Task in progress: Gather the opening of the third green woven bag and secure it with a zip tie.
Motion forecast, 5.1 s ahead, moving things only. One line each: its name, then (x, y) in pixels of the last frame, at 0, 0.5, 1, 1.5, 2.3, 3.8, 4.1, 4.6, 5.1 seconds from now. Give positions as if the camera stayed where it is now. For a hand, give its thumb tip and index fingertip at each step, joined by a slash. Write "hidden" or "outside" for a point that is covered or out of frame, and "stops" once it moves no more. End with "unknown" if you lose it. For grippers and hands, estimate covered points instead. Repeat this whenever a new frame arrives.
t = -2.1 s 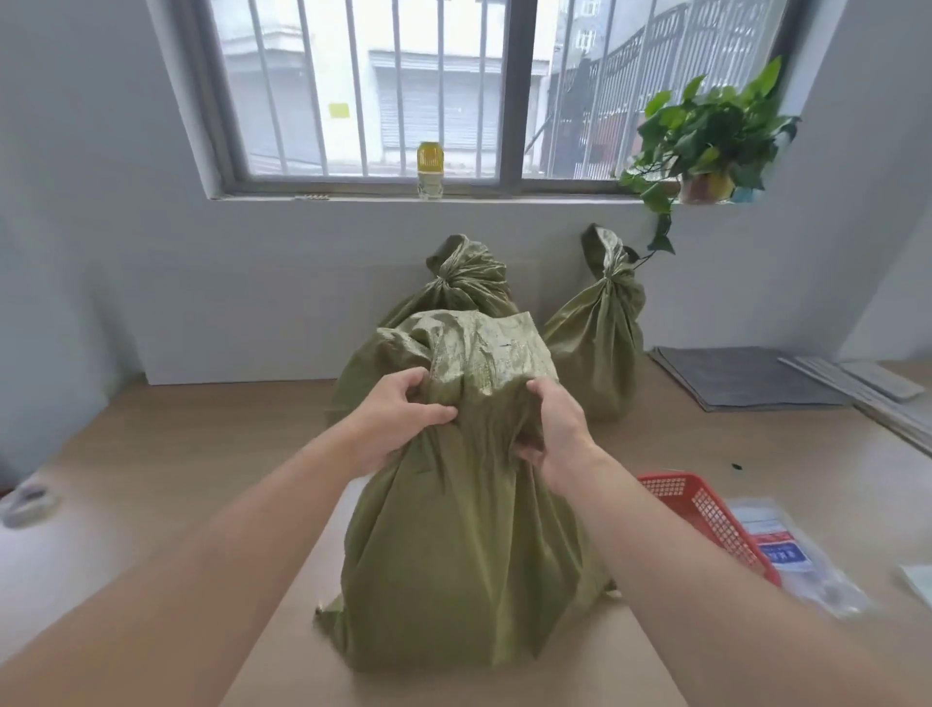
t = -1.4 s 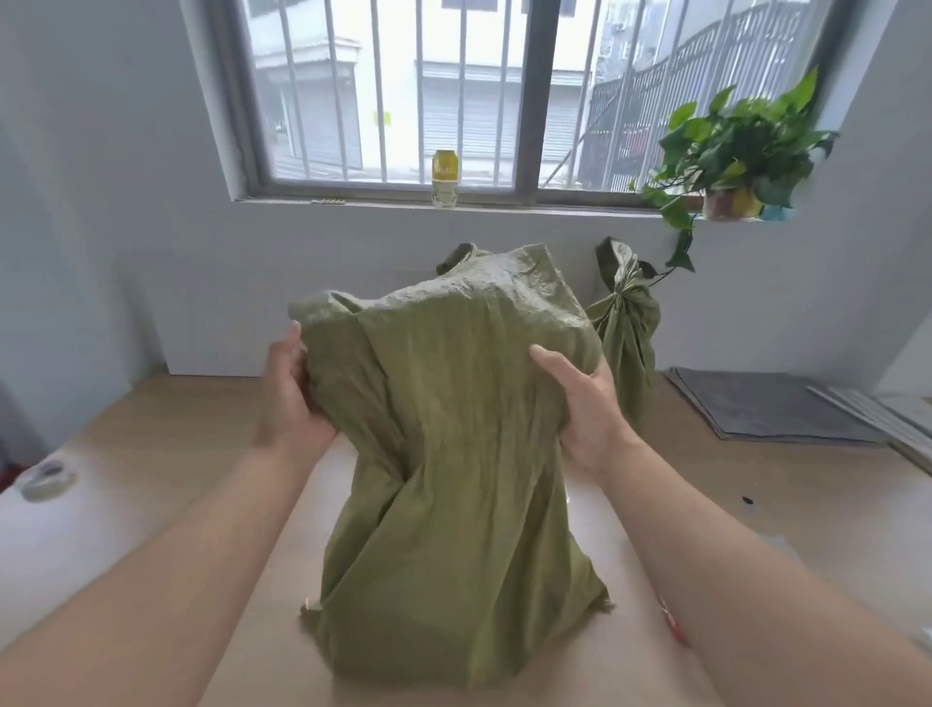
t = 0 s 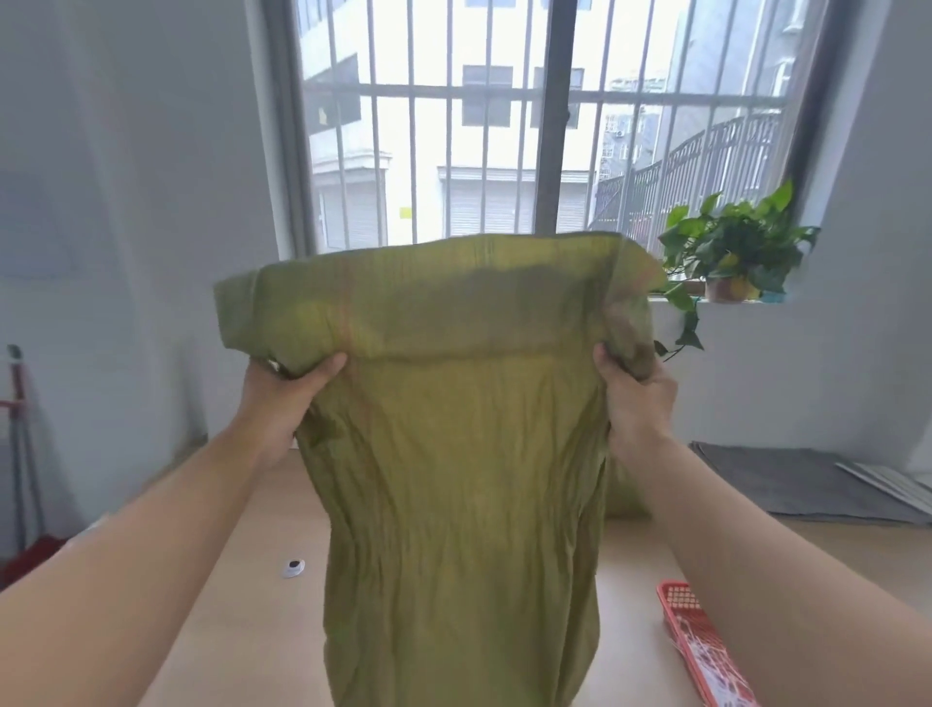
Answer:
green woven bag: (459, 488) (468, 511) (475, 483) (471, 509) (474, 516) (481, 571) (485, 568) (486, 564) (482, 553)
left hand: (348, 351)/(302, 338) (353, 425)/(359, 401) (377, 417)/(383, 411) (411, 442)/(405, 422) (401, 429)/(402, 423) (472, 468)/(486, 463) (479, 463)/(498, 465) (482, 430)/(523, 438) (475, 409)/(522, 432)
right hand: (595, 343)/(600, 340) (639, 338)/(618, 335) (583, 404)/(575, 410) (546, 410)/(559, 408) (551, 402)/(548, 425) (490, 459)/(507, 441) (496, 460)/(496, 449) (497, 467)/(484, 483) (468, 476)/(457, 476)

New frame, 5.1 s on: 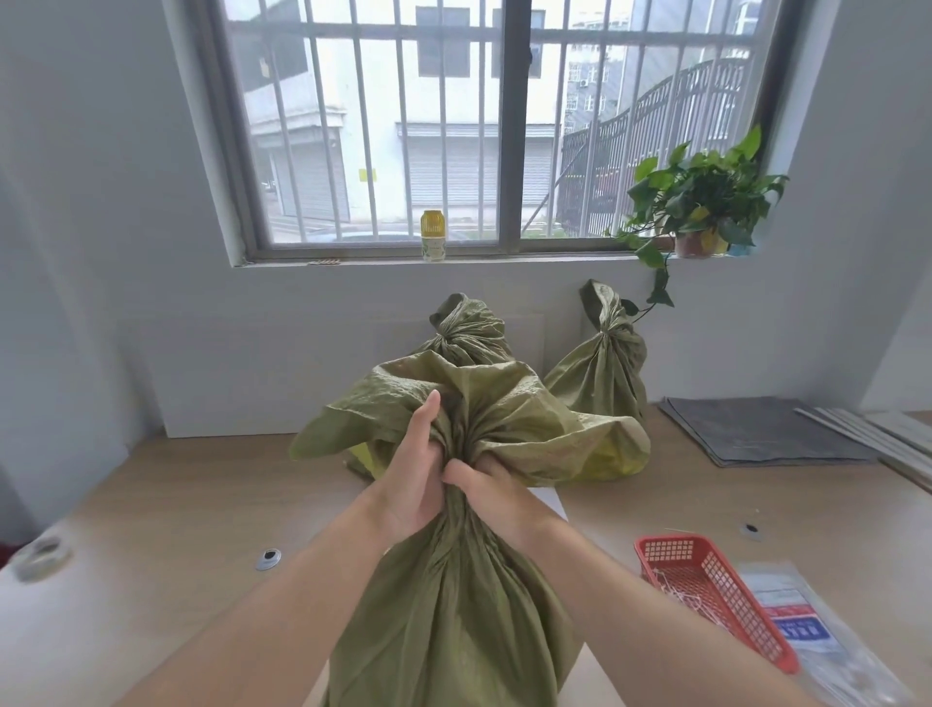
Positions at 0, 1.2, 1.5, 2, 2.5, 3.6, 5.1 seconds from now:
green woven bag: (459, 547) (458, 537) (469, 550) (481, 580) (480, 600) (620, 682) outside
left hand: (443, 393)/(496, 413) (491, 510)/(487, 485) (500, 522)/(493, 519) (490, 521)/(471, 552) (472, 548)/(468, 562) (698, 664)/(685, 662) (817, 683)/(818, 690)
right hand: (439, 466)/(429, 464) (436, 437)/(440, 427) (427, 426)/(427, 423) (463, 412)/(476, 416) (446, 437)/(457, 436) (810, 687)/(785, 687) outside

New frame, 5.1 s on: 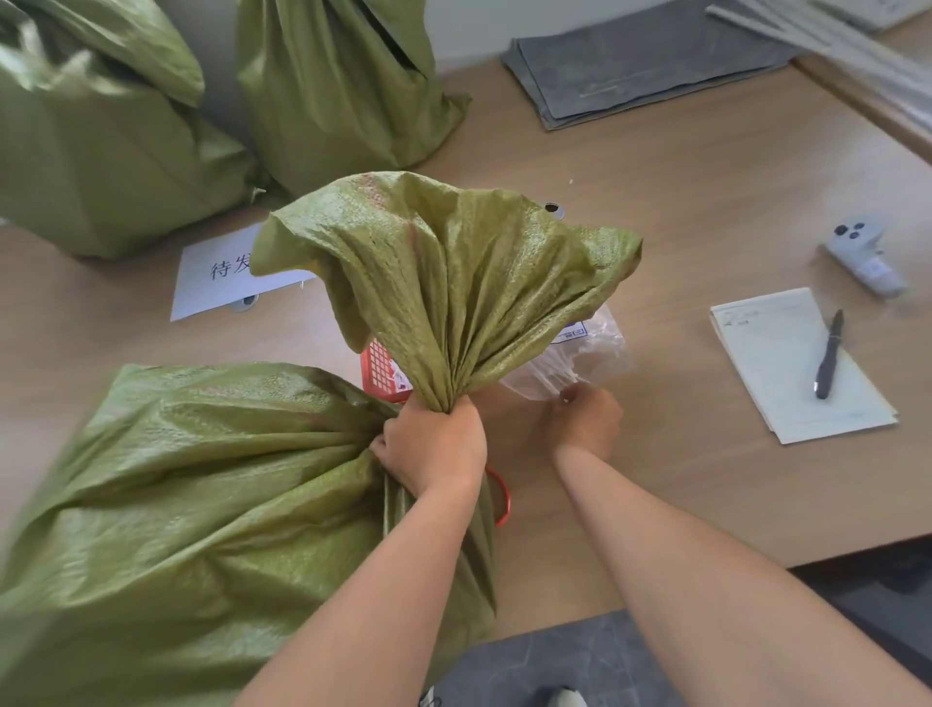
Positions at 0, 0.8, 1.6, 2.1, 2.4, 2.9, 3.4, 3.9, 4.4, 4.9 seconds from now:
green woven bag: (299, 452) (289, 456) (153, 497) outside outside outside outside outside outside outside
white zip tie: hidden hidden (262, 315) outside outside outside outside outside outside outside
left hand: (445, 394)/(446, 402) (428, 389)/(425, 399) (98, 342)/(108, 371) outside outside outside outside outside outside outside
right hand: (567, 403)/(558, 401) (559, 413)/(552, 415) (287, 313)/(282, 325) outside outside outside outside outside outside outside

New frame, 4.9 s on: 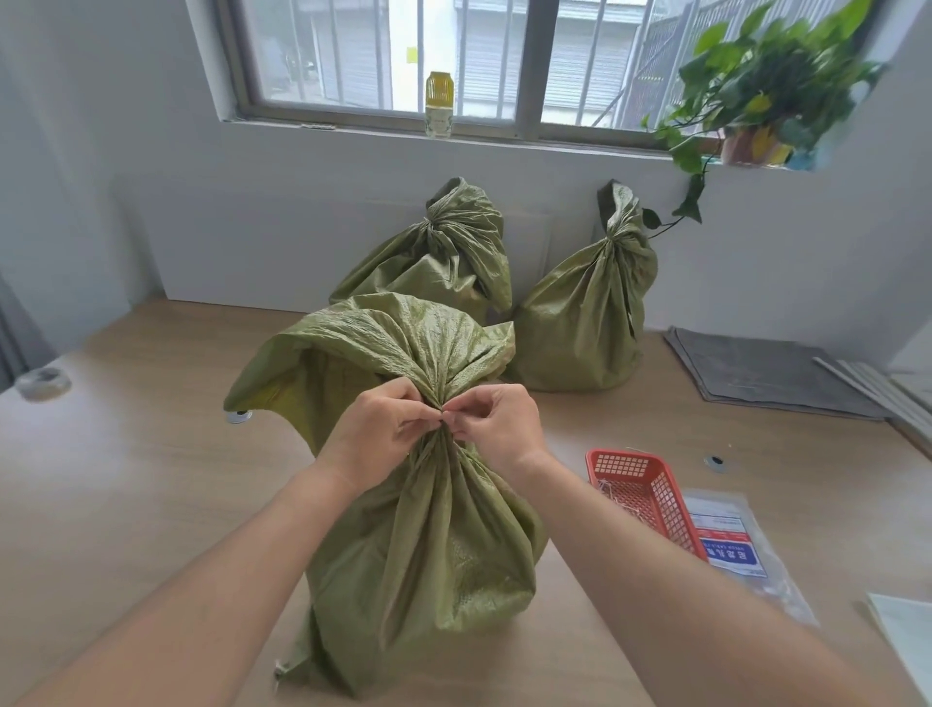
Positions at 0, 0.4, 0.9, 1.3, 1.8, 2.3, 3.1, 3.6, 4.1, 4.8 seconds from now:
green woven bag: (422, 503) (421, 505) (425, 501) (430, 507) (429, 505) (432, 500) (434, 505) (442, 512) (433, 510) (433, 510)
white zip tie: (441, 415) (445, 412) (450, 409) (458, 405) (453, 402) (449, 396) (447, 403) (457, 413) (448, 421) (448, 421)
left hand: (434, 425)/(443, 413) (438, 423)/(447, 412) (449, 421)/(446, 407) (458, 415)/(460, 403) (442, 410)/(439, 407) (443, 404)/(442, 401) (448, 408)/(436, 414) (451, 423)/(445, 419) (404, 347)/(425, 335) (599, 516)/(590, 463)
right hand: (448, 420)/(445, 415) (456, 417)/(451, 414) (461, 411)/(453, 400) (459, 406)/(466, 394) (482, 397)/(477, 386) (466, 382)/(464, 408) (457, 400)/(478, 402) (466, 384)/(478, 405) (515, 352)/(490, 360) (680, 501)/(628, 498)

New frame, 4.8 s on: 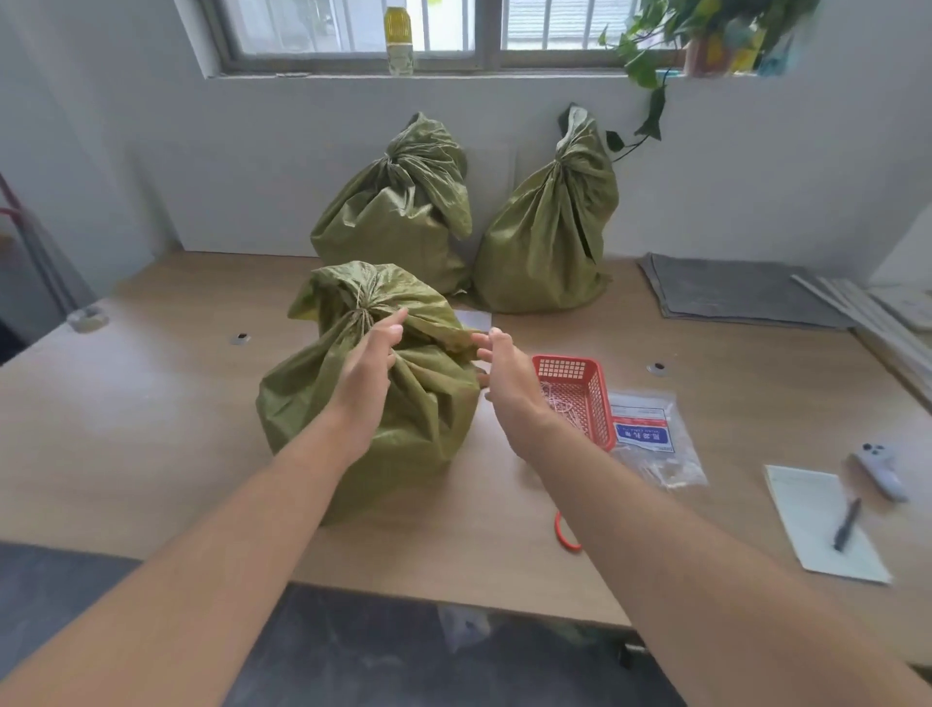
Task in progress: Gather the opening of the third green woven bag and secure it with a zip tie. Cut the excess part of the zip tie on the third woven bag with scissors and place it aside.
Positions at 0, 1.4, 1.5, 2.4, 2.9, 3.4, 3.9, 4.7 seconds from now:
orange-handled scissors: (565, 531) (584, 522) (581, 536) (580, 439) (542, 363) (448, 321) (421, 318) (398, 323)
left hand: (396, 324)/(412, 301) (565, 500)/(550, 492) (562, 501)/(547, 494) (567, 412)/(552, 404) (503, 340)/(487, 333) (375, 295)/(380, 295) (371, 299)/(361, 286) (356, 278)/(349, 277)
right hand: (492, 335)/(464, 340) (588, 544)/(594, 533) (590, 552)/(590, 545) (566, 440)/(565, 452) (521, 358)/(520, 371) (435, 316)/(440, 330) (410, 316)/(417, 329) (395, 336)/(403, 330)

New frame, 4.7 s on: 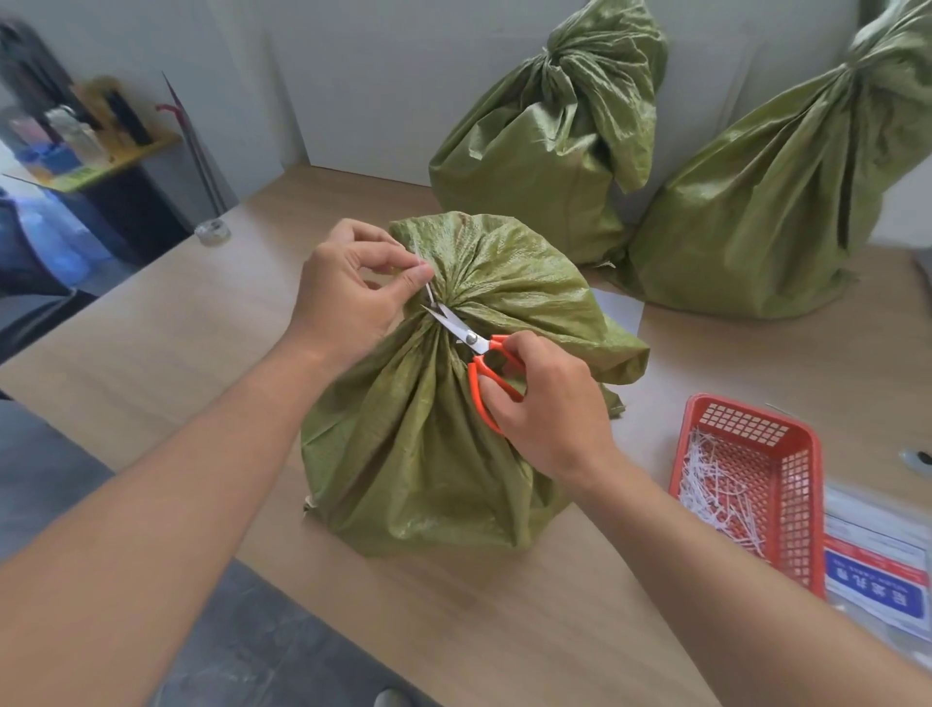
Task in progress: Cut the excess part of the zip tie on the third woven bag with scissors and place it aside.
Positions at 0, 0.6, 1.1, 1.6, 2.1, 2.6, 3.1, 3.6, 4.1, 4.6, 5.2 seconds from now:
white zip tie: (433, 303) (433, 299) (442, 319) (442, 319) (442, 319) (442, 319) hidden hidden hidden hidden hidden
orange-handled scissors: (485, 354) (473, 342) (485, 339) (520, 371) (704, 508) (899, 666) outside outside outside outside outside
white zip tie tail piece: hidden hidden (423, 246) (488, 289) (653, 391) (770, 455) hidden hidden hidden hidden hidden
left hand: (428, 265)/(419, 260) (438, 265)/(435, 258) (434, 245)/(424, 245) (498, 282)/(488, 280) (655, 391)/(663, 393) (767, 481)/(778, 483) (747, 484)/(739, 476) (730, 504)/(736, 499) (714, 512)/(726, 516) (752, 491)/(748, 492) (578, 287)/(576, 285)
right hand: (478, 370)/(495, 358) (480, 359)/(489, 350) (490, 353)/(494, 360) (531, 355)/(534, 369) (672, 483)/(682, 467) (808, 612)/(832, 595) (798, 692)/(818, 688) outside (770, 706)/outside (870, 610)/(813, 612) (785, 376)/(722, 445)

